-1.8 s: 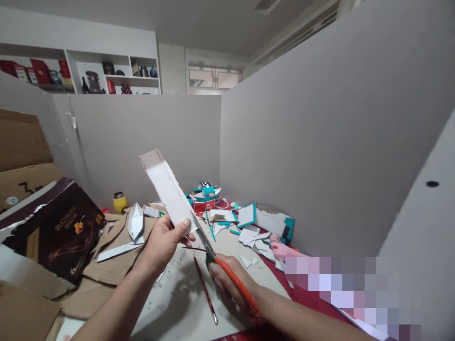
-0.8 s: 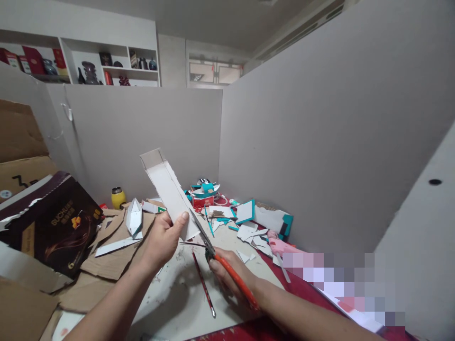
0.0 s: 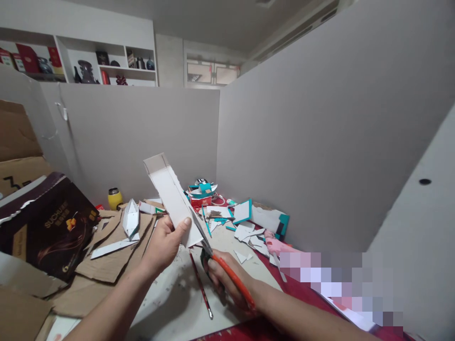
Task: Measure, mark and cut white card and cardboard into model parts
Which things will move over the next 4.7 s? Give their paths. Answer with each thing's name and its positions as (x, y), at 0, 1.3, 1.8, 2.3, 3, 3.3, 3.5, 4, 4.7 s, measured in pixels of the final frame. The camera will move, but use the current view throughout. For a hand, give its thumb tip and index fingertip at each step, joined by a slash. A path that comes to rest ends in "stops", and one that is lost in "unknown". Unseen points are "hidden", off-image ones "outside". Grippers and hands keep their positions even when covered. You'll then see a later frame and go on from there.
long white card strip: (173, 199) (173, 211) (180, 214) (179, 215) (183, 222) (181, 222) (178, 225) (184, 230) (190, 234)
left hand: (195, 219)/(198, 221) (186, 214)/(190, 214) (192, 218)/(196, 221) (188, 216)/(190, 217) (190, 216)/(192, 216) (185, 213)/(186, 216) (181, 210)/(182, 212) (185, 212)/(190, 214) (191, 217)/(195, 221)
right hand: (209, 261)/(211, 274) (207, 263)/(215, 280) (207, 260)/(211, 276) (208, 261)/(214, 280) (204, 266)/(204, 275) (203, 266)/(205, 276) (201, 268)/(206, 280) (205, 268)/(204, 276) (200, 271)/(200, 276)

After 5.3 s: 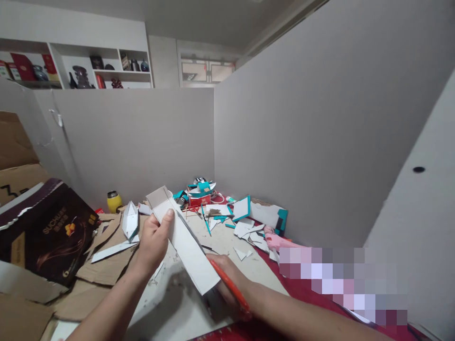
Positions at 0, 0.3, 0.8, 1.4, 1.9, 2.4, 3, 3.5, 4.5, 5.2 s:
long white card strip: (183, 239) (190, 244) (188, 244) (196, 253) (194, 258) (195, 260) (193, 261) (201, 265) (203, 273) (195, 281)
left hand: (176, 210)/(180, 214) (183, 214)/(189, 222) (181, 214)/(187, 220) (178, 212)/(182, 213) (174, 210)/(176, 207) (175, 211)/(178, 208) (174, 211)/(179, 209) (182, 215)/(187, 219) (183, 214)/(190, 221) (181, 215)/(184, 222)

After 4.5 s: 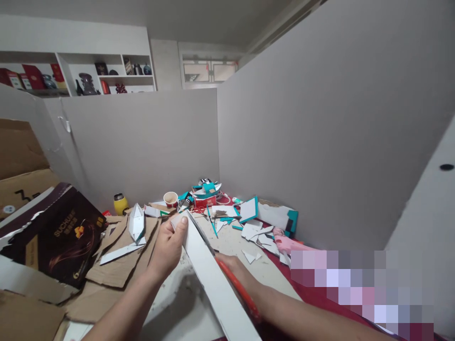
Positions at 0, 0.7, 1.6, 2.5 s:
long white card strip: (211, 277) (203, 285) (197, 238) hidden
scissors with orange and green handles: hidden (212, 259) (230, 234) (234, 252)
left hand: (189, 217)/(196, 223) (187, 218)/(190, 224) (174, 214)/(176, 219) unknown

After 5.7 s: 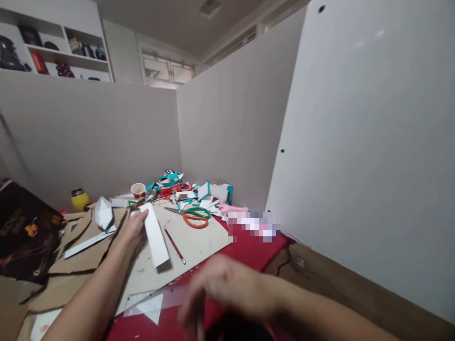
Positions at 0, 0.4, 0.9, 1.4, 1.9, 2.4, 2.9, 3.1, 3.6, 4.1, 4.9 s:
long white card strip: hidden (159, 243) (160, 233) (151, 206) (133, 201) (134, 206) (129, 211) (128, 211) (132, 206) (130, 199) (133, 198)
scissors with orange and green handles: (187, 214) (187, 214) (187, 214) (187, 214) (186, 214) (184, 214) (182, 210) (178, 210) (185, 213) (184, 217) (184, 221)
right hand: (191, 257)/(176, 285) (165, 201)/(165, 211) (161, 194)/(166, 204) (171, 189)/(174, 191) (171, 213)/(172, 213) (192, 217)/(192, 213) (182, 216)/(191, 220) (176, 218)/(185, 220) (183, 220)/(194, 223) (184, 225)/(194, 229) (182, 230)/(194, 235)

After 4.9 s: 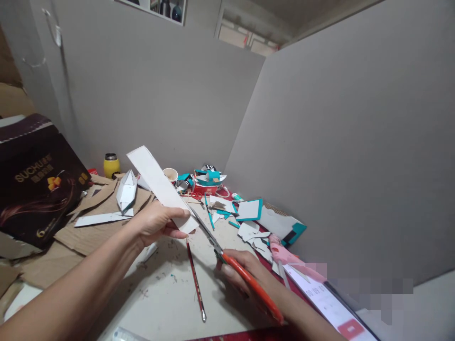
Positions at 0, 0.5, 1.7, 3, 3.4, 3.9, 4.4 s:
long white card strip: (161, 188) (161, 188) (162, 186) (171, 195) (171, 194) (165, 190) (159, 182)
scissors with orange and green handles: (223, 256) (223, 258) (221, 260) (220, 260) (221, 260) (229, 244) (229, 250)
left hand: (191, 215)/(190, 212) (191, 216)/(189, 211) (189, 209)/(188, 209) (198, 218)/(196, 218) (198, 218)/(196, 220) (200, 218)/(194, 214) (195, 210)/(187, 205)
right hand: (217, 269)/(231, 281) (218, 266)/(235, 283) (216, 267)/(235, 282) (214, 268)/(229, 281) (215, 269)/(233, 283) (223, 249)/(231, 269) (222, 258)/(232, 272)

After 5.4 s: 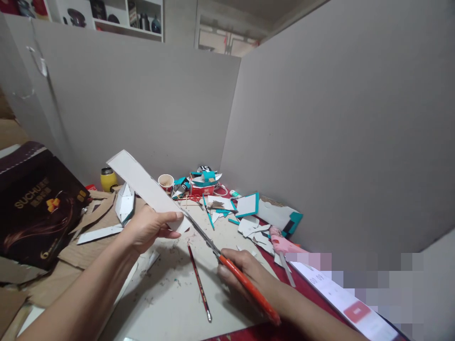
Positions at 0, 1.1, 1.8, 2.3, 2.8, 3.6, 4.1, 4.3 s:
scissors with orange and green handles: (219, 256) (219, 257) (218, 255) (218, 239) (226, 241) (224, 239) (226, 240) (227, 241)
left hand: (187, 215)/(180, 212) (187, 215)/(179, 212) (185, 216)/(177, 213) (192, 215)/(186, 213) (196, 214)/(188, 208) (193, 213)/(187, 200) stops
right hand: (215, 267)/(234, 277) (217, 268)/(233, 276) (215, 267)/(233, 276) (216, 244)/(229, 252) (217, 261)/(230, 255) (223, 255)/(231, 244) (227, 253)/(235, 245) (228, 255)/(237, 246)

